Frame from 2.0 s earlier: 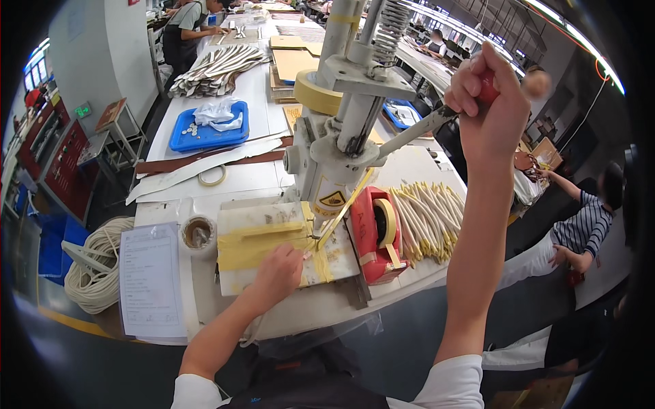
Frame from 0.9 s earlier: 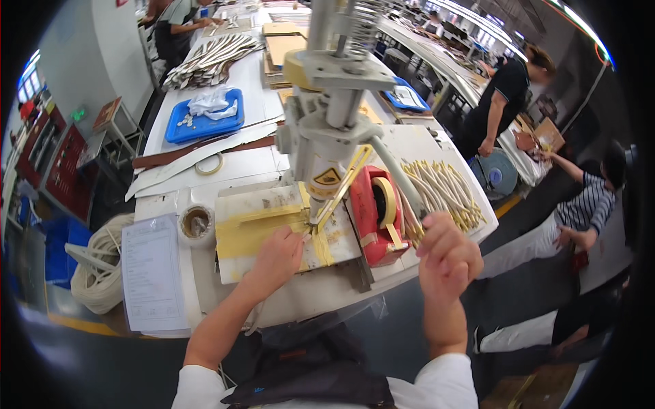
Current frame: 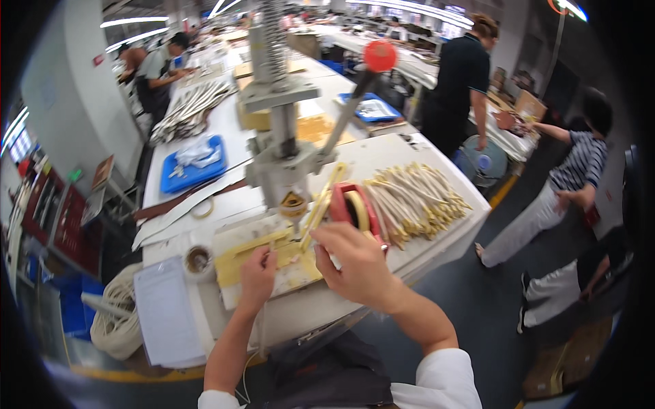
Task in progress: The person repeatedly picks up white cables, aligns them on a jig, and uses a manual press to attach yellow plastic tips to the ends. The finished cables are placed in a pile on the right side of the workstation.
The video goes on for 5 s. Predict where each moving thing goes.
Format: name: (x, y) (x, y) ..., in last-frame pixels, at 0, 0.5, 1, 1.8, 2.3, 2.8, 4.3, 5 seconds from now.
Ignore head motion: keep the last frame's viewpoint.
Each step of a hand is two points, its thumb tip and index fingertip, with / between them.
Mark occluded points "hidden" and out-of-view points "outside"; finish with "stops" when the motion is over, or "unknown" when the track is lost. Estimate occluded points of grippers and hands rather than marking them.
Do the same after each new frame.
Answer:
long white cord: (266, 258) (268, 259) (259, 265) (260, 263) (255, 263) (260, 264) (302, 359) (254, 284)
short white cord piece with yellow tips: (321, 204) (321, 203) (318, 202) (316, 202) (336, 258) (445, 171) hidden hidden
left hand: (273, 252)/(272, 248) (276, 256)/(276, 253) (269, 254)/(274, 260) (270, 255)/(274, 261) (263, 255)/(270, 263) (268, 256)/(273, 262) (296, 360)/(299, 357) (217, 299)/(214, 297)
right hand: (320, 253)/(315, 232) (305, 249)/(303, 241) (300, 250)/(298, 237) (302, 245)/(300, 238) (341, 294)/(345, 286) (461, 187)/(463, 186) (321, 360)/(317, 353) (299, 274)/(298, 269)

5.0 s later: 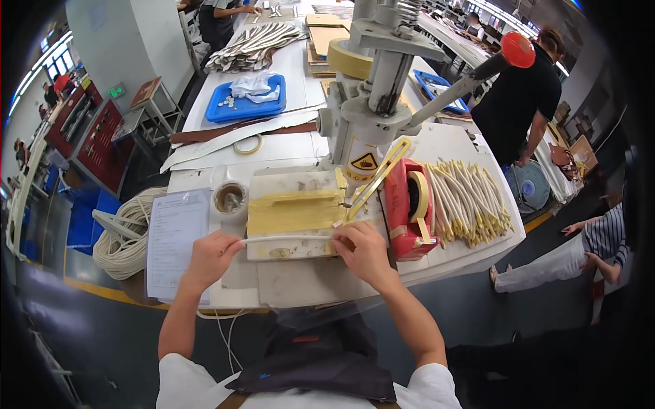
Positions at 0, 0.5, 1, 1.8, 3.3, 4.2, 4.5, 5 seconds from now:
long white cord: (287, 238) (285, 240) (288, 238) (291, 256) (383, 265) (389, 279) (388, 284) (389, 285)
strip of yellow masking tape: hidden hidden hidden (417, 229) (355, 293) (352, 302) (351, 305) (354, 309)
left hand: (241, 245)/(239, 241) (241, 248)/(242, 242) (243, 247)/(243, 244) (252, 283)/(256, 286) (340, 292)/(344, 282) (342, 296)/(344, 301) (347, 307)/(342, 305) (350, 319)/(349, 313)
right hand: (337, 241)/(338, 236) (342, 240)/(342, 234) (341, 241)/(341, 231) (420, 229)/(415, 234) (351, 306)/(363, 307) (351, 305)/(357, 300) (355, 310)/(360, 303) (359, 303)/(357, 299)

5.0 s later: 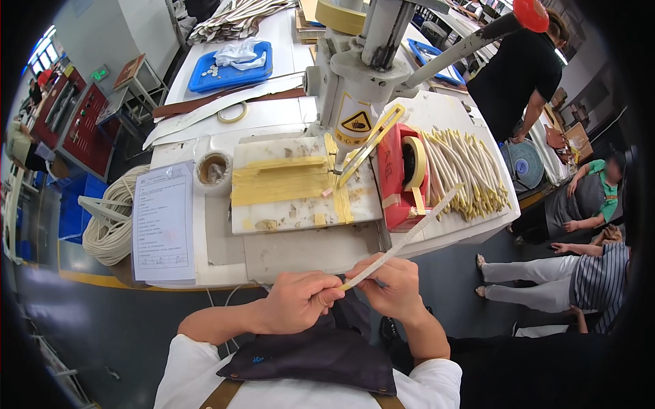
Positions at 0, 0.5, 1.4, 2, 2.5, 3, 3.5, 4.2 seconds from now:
long white cord: (384, 259) (388, 276) (395, 281) (398, 283) (391, 265) (344, 240) (329, 203) (320, 193)
strip of yellow masking tape: (347, 285) (353, 304) (344, 286) (351, 311) (341, 277) (322, 256) (320, 208) (333, 184)
left hand: (343, 296)/(342, 290) (347, 302)/(352, 323) (338, 297)/(338, 284) (341, 305)/(341, 326) (337, 287)/(333, 275) (300, 270)/(307, 269) (286, 234)/(287, 223) (292, 222)/(301, 205)
right hand: (352, 278)/(350, 274) (356, 290)/(358, 261) (347, 289)/(349, 279) (354, 315)/(349, 303) (339, 288)/(337, 272) (355, 222)/(342, 233) (351, 180)/(361, 165) (352, 162)/(357, 160)

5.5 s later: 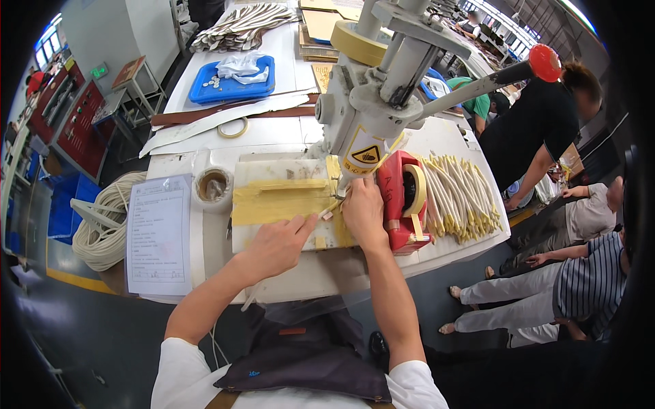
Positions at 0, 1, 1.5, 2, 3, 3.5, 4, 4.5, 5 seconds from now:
press lever with red knob: (481, 87) (477, 103) (464, 169) (475, 86) stops
long white cord: (327, 211) (323, 212) (320, 211) (290, 205) (294, 207) (254, 239) (252, 271) (274, 312) (236, 237)
short white cord piece with yellow tips: hidden hidden hidden (360, 177) (368, 169) (348, 230) (312, 321) (316, 337) (446, 164)
left hand: (294, 244)/(312, 214) (290, 242)/(309, 217) (293, 240)/(308, 214) (285, 227)/(286, 202) (288, 229)/(288, 205) (278, 255)/(281, 234) (301, 299)/(304, 286) (299, 337)/(308, 324) (246, 264)/(264, 257)
right hand: (351, 196)/(356, 178) (568, 71)/(550, 81) (539, 227)/(509, 241) (491, 83)/(502, 63) (347, 206)/(345, 196) (341, 245)/(341, 239) (306, 309)/(323, 295) (314, 344)/(306, 332) (454, 180)/(454, 173)

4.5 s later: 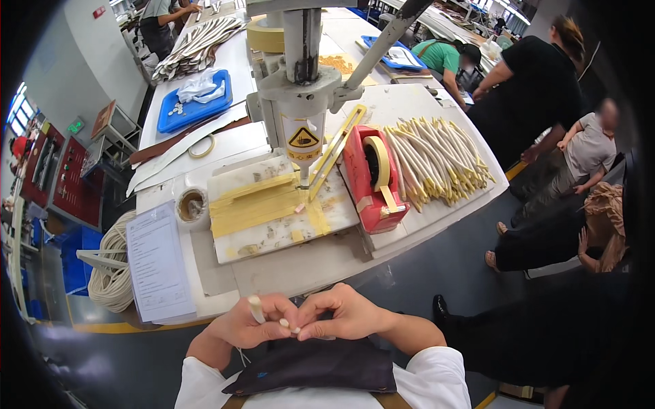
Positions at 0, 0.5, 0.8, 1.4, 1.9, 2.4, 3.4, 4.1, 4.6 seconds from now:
long white cord: (257, 312) (210, 247) (224, 247) (279, 283) (246, 271) (253, 237) (257, 234) (257, 235) (252, 232)
short white cord piece with yellow tips: (296, 330) (413, 127) (410, 144) hidden hidden hidden hidden hidden hidden
left hand: (285, 333)/(293, 319) (224, 270)/(240, 261) (231, 263)/(239, 245) (262, 301)/(266, 284) (203, 291)/(204, 279) (214, 256)/(214, 250) (215, 252)/(215, 249) (213, 252)/(214, 249) (207, 258)/(208, 259)
right hand: (303, 338)/(295, 327) (425, 142)/(424, 135) (416, 146)/(417, 142) (305, 291)/(294, 270) (303, 259)/(299, 251) (303, 224)/(303, 218) (308, 225)/(307, 218) (307, 224)/(307, 218) (373, 214)/(376, 198)

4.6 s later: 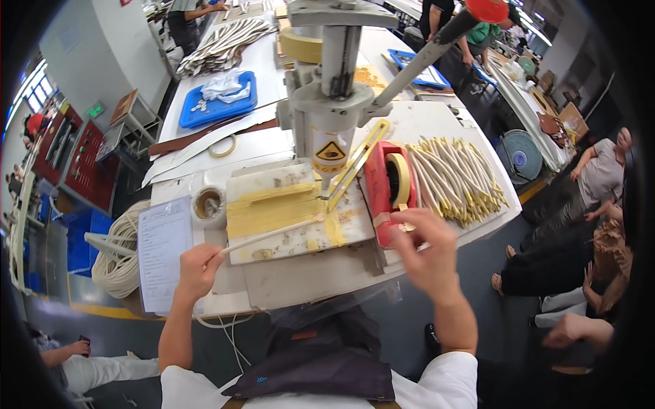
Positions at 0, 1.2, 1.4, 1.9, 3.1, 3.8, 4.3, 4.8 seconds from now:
long white cord: (268, 235) (351, 244) (359, 241) (377, 253) (372, 284) (393, 306) (393, 320) (381, 306)
strip of yellow masking tape: hidden (412, 234) (411, 229) (348, 297) (336, 310) (349, 325) (351, 332) (341, 320)
left hand: (220, 256)/(221, 257) (296, 286)/(306, 289) (305, 284)/(314, 286) (329, 289)/(338, 280) (332, 311)/(328, 306) (340, 334)/(339, 346) (344, 339)/(342, 318) (318, 327)/(325, 312)
right hand: (392, 231)/(397, 216) (415, 243)/(411, 252) (412, 241)/(412, 249) (351, 298)/(361, 298) (341, 318)/(349, 309) (351, 313)/(349, 297) (354, 315)/(350, 288) (347, 331)/(339, 313)

